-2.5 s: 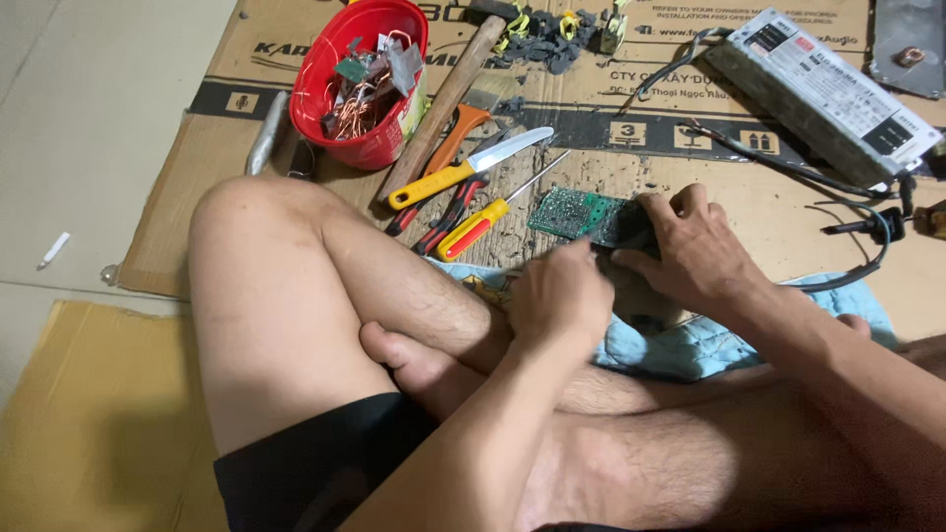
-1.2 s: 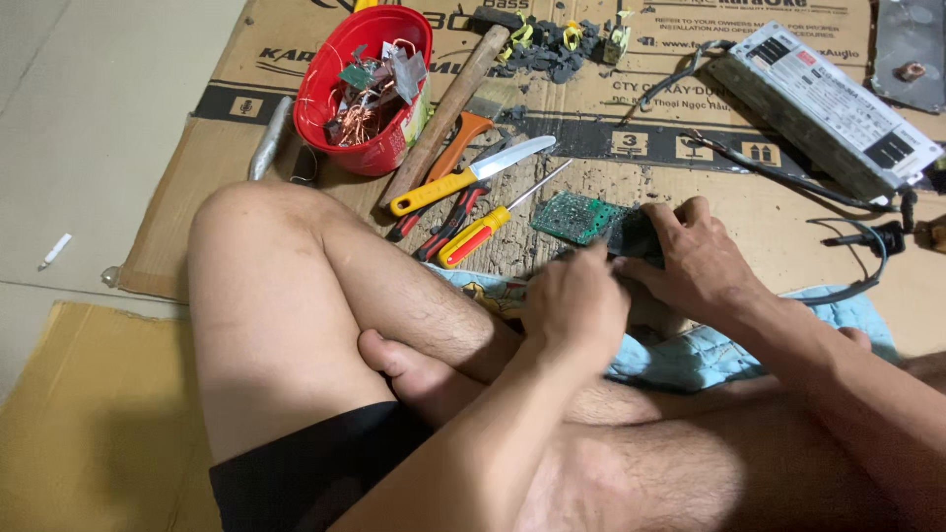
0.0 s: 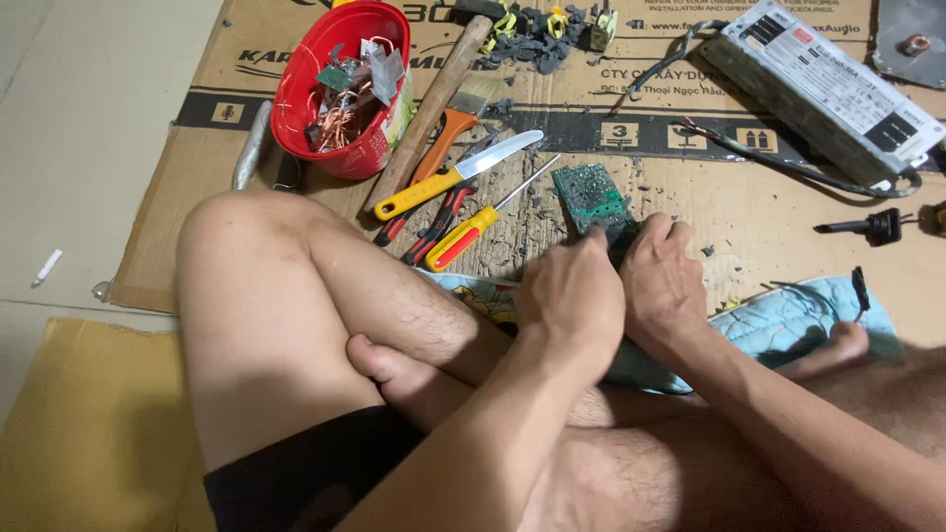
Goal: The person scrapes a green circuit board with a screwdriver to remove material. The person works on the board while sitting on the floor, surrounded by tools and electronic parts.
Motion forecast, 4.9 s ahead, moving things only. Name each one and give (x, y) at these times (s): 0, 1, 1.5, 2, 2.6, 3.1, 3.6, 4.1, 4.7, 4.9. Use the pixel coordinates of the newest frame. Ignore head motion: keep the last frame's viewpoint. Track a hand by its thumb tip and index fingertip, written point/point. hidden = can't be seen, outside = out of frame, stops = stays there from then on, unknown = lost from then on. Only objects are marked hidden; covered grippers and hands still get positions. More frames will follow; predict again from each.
left hand: (593, 247)/(597, 245) (618, 270)/(604, 242) (611, 278)/(606, 247) (601, 263)/(593, 247) (606, 270)/(600, 237) (604, 274)/(604, 245) (603, 271)/(602, 241) (609, 281)/(606, 249) (627, 242)/(602, 239) (626, 253)/(601, 244)
right hand: (639, 259)/(649, 247) (627, 251)/(648, 248) (617, 246)/(647, 249) (631, 254)/(648, 251) (623, 239)/(648, 247) (610, 240)/(648, 247) (614, 244)/(647, 250) (619, 245)/(648, 249) (637, 248)/(652, 250) (630, 250)/(646, 250)

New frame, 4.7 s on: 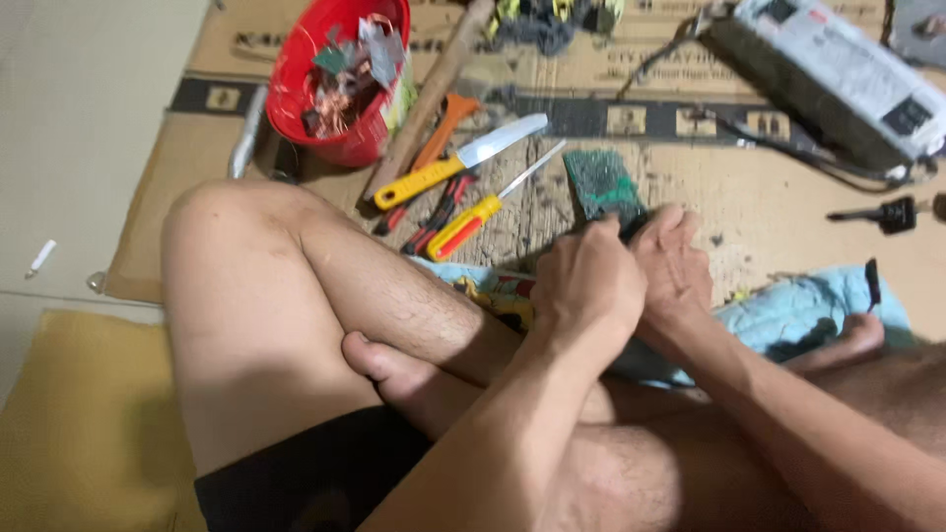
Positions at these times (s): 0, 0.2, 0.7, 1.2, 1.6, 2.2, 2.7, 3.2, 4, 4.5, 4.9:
green circuit board with dark coating: (613, 207) (613, 206) (610, 209) (612, 207) (610, 209) (609, 208) (608, 209) (607, 208) (596, 240) (598, 234) (602, 223)
left hand: (635, 230)/(608, 227) (634, 241)/(607, 232) (605, 242)/(600, 231) (640, 231)/(616, 235) (607, 249)/(604, 228) (597, 253)/(600, 223) (581, 257)/(603, 217) (590, 263)/(601, 227) (567, 289)/(581, 243) (585, 291)/(585, 238) (599, 252)/(601, 238)
right hand: (643, 237)/(658, 239) (637, 238)/(653, 239) (638, 247)/(656, 238) (641, 248)/(657, 240) (639, 248)/(653, 241) (623, 253)/(656, 240) (609, 261)/(650, 241) (604, 266)/(652, 239) (599, 294)/(627, 220) (603, 287)/(643, 222) (619, 283)/(649, 225)

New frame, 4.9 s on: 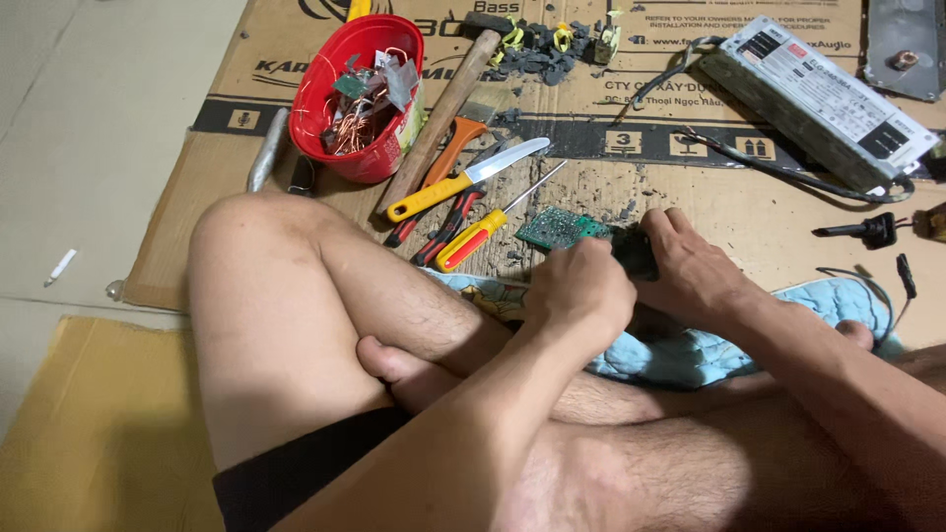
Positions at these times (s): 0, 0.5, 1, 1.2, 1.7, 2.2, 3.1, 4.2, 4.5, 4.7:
green circuit board with dark coating: (602, 236) (605, 237) (600, 241) (603, 246) (603, 242) (605, 241) (603, 238) (654, 220) (649, 231) (648, 235)
left hand: (601, 260)/(602, 249) (607, 262)/(597, 244) (590, 283)/(596, 250) (601, 305)/(601, 269) (594, 305)/(593, 260) (602, 288)/(587, 261) (587, 290)/(590, 247) (451, 204)/(448, 182) (496, 233)/(498, 220) (503, 226)/(501, 225)
right hand: (618, 293)/(646, 238) (614, 291)/(645, 237) (599, 278)/(651, 243) (606, 291)/(660, 243) (607, 294)/(657, 245) (604, 297)/(653, 246) (602, 292)/(640, 229) (653, 265)/(712, 240) (640, 268)/(682, 254) (651, 244)/(673, 259)

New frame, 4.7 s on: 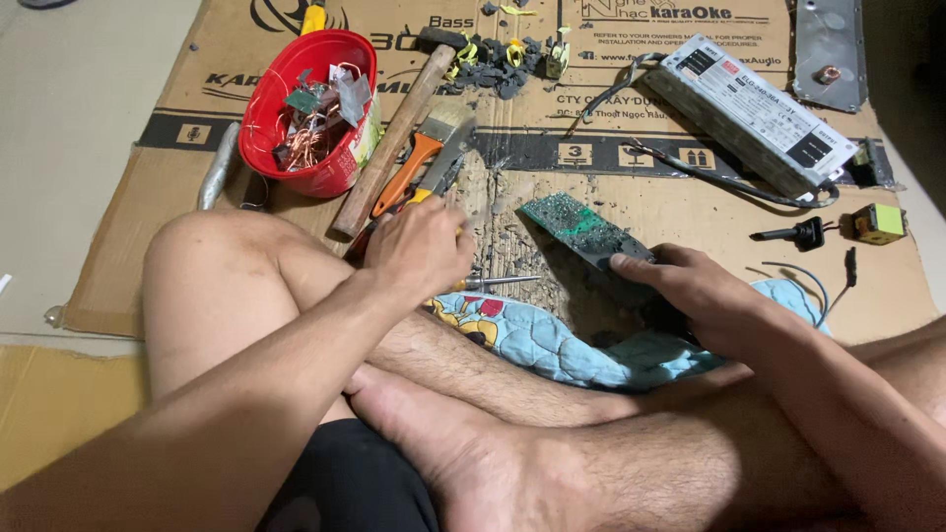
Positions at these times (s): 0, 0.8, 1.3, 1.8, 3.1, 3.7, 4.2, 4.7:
green circuit board with dark coating: (599, 245) (606, 258) (606, 257) (603, 253) (615, 251) stops
yellow-handled knife: (421, 194) (483, 245) (481, 257) (488, 274) (519, 252) (452, 247) (525, 257) (467, 256)
left hand: (461, 238)/(460, 238) (519, 249)/(519, 245) (525, 243)/(527, 240) (537, 269)/(529, 266) (591, 253)/(569, 263) (510, 244)/(493, 252) (593, 251)/(578, 258) (529, 247)/(512, 260)
right hand: (600, 254)/(624, 267) (608, 260)/(638, 275) (615, 263)/(645, 279) (613, 256)/(653, 279) (612, 257)/(638, 281) (618, 260)/(651, 283) (600, 265)/(632, 289) (610, 264)/(636, 288)

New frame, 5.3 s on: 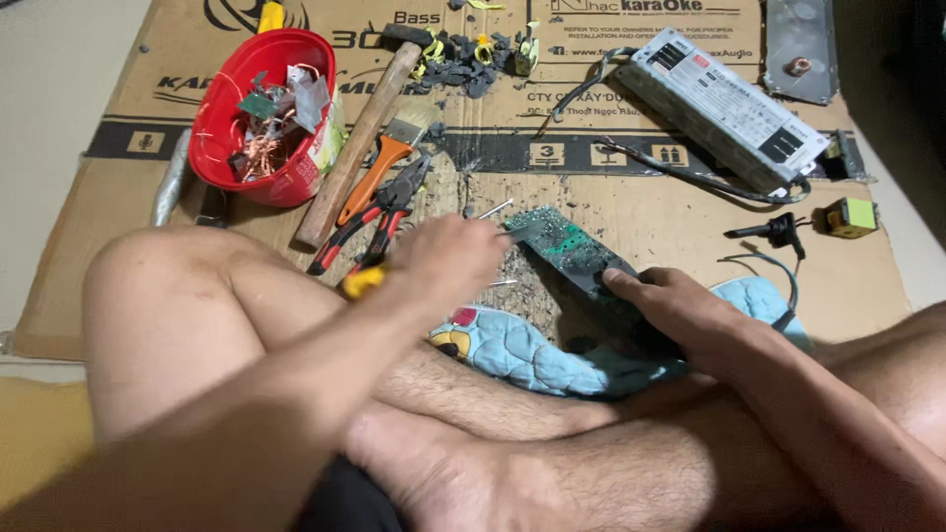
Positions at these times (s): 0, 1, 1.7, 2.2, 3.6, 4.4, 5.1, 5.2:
yellow-handled knife: (440, 256) hidden (436, 275) (436, 268) (432, 269) (442, 295) (432, 285) (434, 291)
left hand: (506, 253)/(491, 262) (502, 258)/(501, 255) (491, 264)/(494, 271) (495, 259)/(494, 265) (516, 249)/(504, 265) (507, 292)/(507, 296) (490, 274)/(496, 278) (501, 273)/(503, 277)
right hand: (582, 264)/(617, 289) (595, 271)/(635, 290) stops

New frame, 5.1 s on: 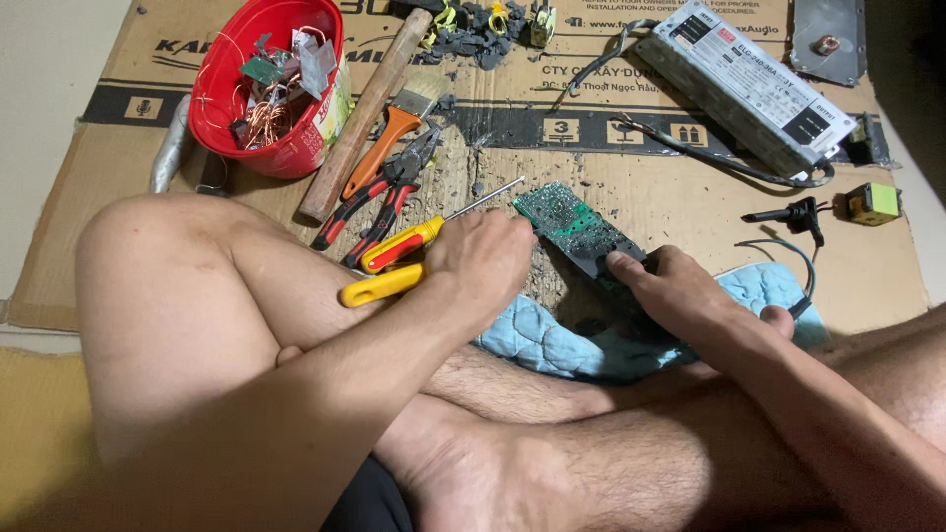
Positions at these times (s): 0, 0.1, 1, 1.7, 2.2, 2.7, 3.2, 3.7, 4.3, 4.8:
yellow-handled knife: (440, 265) (442, 271) (421, 246) (429, 244) (453, 254) (460, 251) (466, 247) (465, 232) (430, 245) (436, 256)
left hand: (501, 254)/(507, 258) (512, 253)/(513, 257) (498, 240)/(497, 252) (518, 230)/(506, 243) (528, 252)/(527, 259) (540, 248)/(536, 251) (530, 230)/(534, 243) (532, 233)/(532, 235) (494, 241)/(500, 247) (525, 243)/(511, 256)

